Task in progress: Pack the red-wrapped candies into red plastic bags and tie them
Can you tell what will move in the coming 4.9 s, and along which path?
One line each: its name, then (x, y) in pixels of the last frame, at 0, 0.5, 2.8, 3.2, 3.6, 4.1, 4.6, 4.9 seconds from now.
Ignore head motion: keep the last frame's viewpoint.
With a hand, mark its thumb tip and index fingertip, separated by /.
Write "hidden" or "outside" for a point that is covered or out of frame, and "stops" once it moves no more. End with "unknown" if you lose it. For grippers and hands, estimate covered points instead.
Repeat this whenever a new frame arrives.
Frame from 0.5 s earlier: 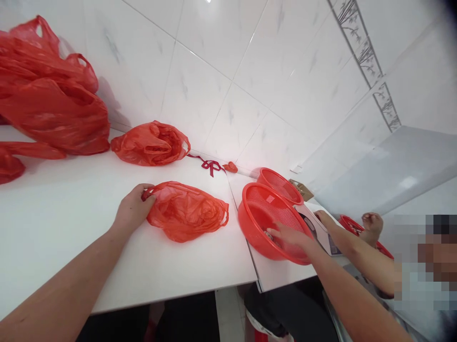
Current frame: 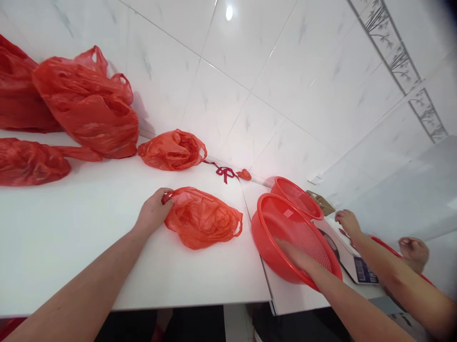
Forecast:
red plastic colander basket: hidden (295, 249) (295, 249) (295, 249) (295, 249) (295, 249) (316, 258) (312, 253)
handful of red-wrapped candies: hidden (282, 212) (194, 219) stops
handful of red-wrapped candies: hidden hidden hidden (285, 213) (204, 217) (203, 228) stops

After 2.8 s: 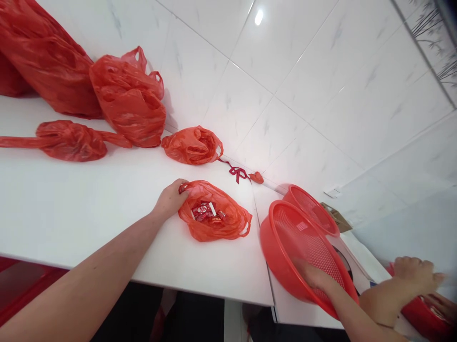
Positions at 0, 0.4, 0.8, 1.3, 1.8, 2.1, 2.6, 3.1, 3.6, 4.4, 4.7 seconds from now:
red plastic bag: (213, 213) (212, 212) (206, 212) (212, 212) (210, 211) (211, 212) (211, 213) (212, 213) (211, 214) (228, 206) (221, 208)
red plastic colander basket: (307, 256) (307, 256) (307, 256) (307, 256) (327, 270) (322, 265) (307, 248) stops
handful of red-wrapped candies: hidden (296, 220) (214, 211) (213, 222) (213, 222) (213, 222) (213, 222) (213, 222) (213, 222) hidden hidden
left hand: (187, 192)/(190, 186) (188, 192)/(189, 186) (186, 190)/(187, 185) (187, 191)/(189, 185) (189, 192)/(189, 186) (189, 192)/(189, 186) (188, 191)/(189, 187) (188, 192)/(189, 187) (189, 195)/(182, 182) (219, 143)/(218, 129) (180, 171)/(175, 149)

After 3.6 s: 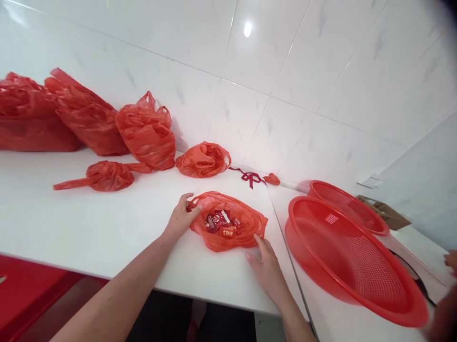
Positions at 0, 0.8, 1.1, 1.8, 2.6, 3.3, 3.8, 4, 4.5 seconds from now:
red plastic bag: (227, 222) (237, 212) (233, 215) (239, 196) (234, 211) (235, 217) (233, 223) (236, 222) (235, 228)
left hand: (201, 206)/(195, 195) (213, 155)/(212, 142) (187, 186)/(182, 167) (235, 177)/(232, 175) (218, 193)/(218, 194) (230, 200)/(231, 199) (223, 201)/(224, 197) (225, 201)/(225, 202) (226, 196)/(231, 204)
right hand: (251, 252)/(254, 234) (288, 212)/(298, 193) (269, 228)/(294, 216) (252, 207)/(249, 198) (261, 203)/(256, 201) (250, 203)/(245, 201) (250, 209)/(243, 207) (256, 202)/(247, 199) (263, 200)/(258, 217)

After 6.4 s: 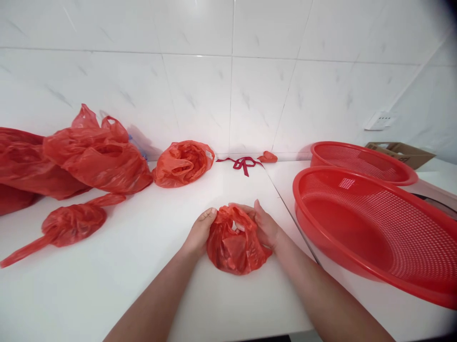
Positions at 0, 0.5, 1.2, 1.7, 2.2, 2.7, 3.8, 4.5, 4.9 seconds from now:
red plastic bag: (237, 241) (234, 246) (241, 238) (248, 232) (254, 244) (149, 219) (82, 241) stops
red bag stuffed with spare bags: (183, 163) (183, 163) (183, 163) (183, 163) (183, 163) (183, 163) (183, 163) (198, 168) (226, 182)
left hand: (219, 209)/(219, 221) (223, 214)/(221, 223) (227, 221)/(228, 224) (267, 277)/(267, 280) (257, 249)/(256, 224) (151, 222)/(154, 208) (181, 192)/(161, 174) (176, 184)/(180, 183) (197, 194)/(202, 191)
right hand: (250, 203)/(237, 214) (234, 222)/(231, 219) (249, 203)/(245, 198) (257, 202)/(249, 202) unknown

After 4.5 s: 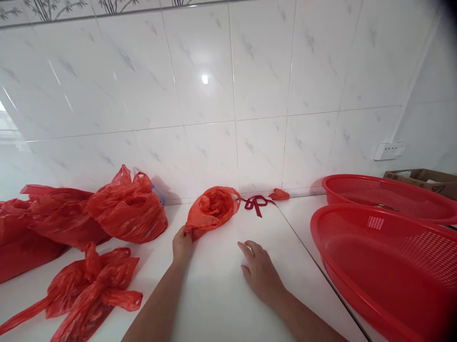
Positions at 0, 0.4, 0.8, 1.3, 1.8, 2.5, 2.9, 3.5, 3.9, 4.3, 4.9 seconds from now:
red bag stuffed with spare bags: (212, 211) (239, 228) (244, 235) (243, 232) (228, 221) (222, 217) (219, 213) stops
red plastic bag: hidden hidden hidden hidden (264, 233) (269, 297) (268, 288) (266, 293) (244, 262) (259, 271) (262, 252)
left hand: (191, 230)/(195, 228) (211, 242)/(215, 237) (233, 256)/(216, 227) (239, 257)/(234, 231) (229, 238)/(223, 229) (225, 232)/(216, 224) (225, 232)/(221, 222) (232, 248)/(232, 244) (211, 254)/(210, 252) (244, 274)/(247, 266) (231, 262)/(232, 258)
right hand: (250, 264)/(239, 244) (254, 252)/(252, 230) (253, 249)/(257, 225) (251, 256)/(253, 256) (283, 237)/(279, 235) (290, 240)/(294, 256) (289, 235)/(292, 246) (283, 240)/(280, 234) (280, 239)/(285, 254) (264, 256)/(258, 273) (271, 245)/(271, 249)

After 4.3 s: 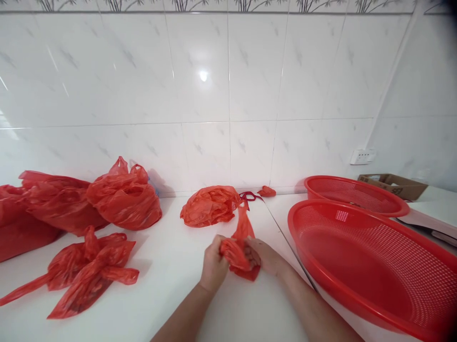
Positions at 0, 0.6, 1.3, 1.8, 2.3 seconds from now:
red plastic bag: (241, 250) (245, 236) (240, 261) (236, 241) (241, 237)
left hand: (229, 252)/(231, 246) (218, 244)/(219, 241) (234, 248)/(233, 243) (217, 233)/(216, 237) (211, 236)/(205, 227)
right hand: (246, 238)/(240, 252) (253, 231)/(254, 235) (243, 242)/(241, 232) (249, 237)/(250, 233) unknown

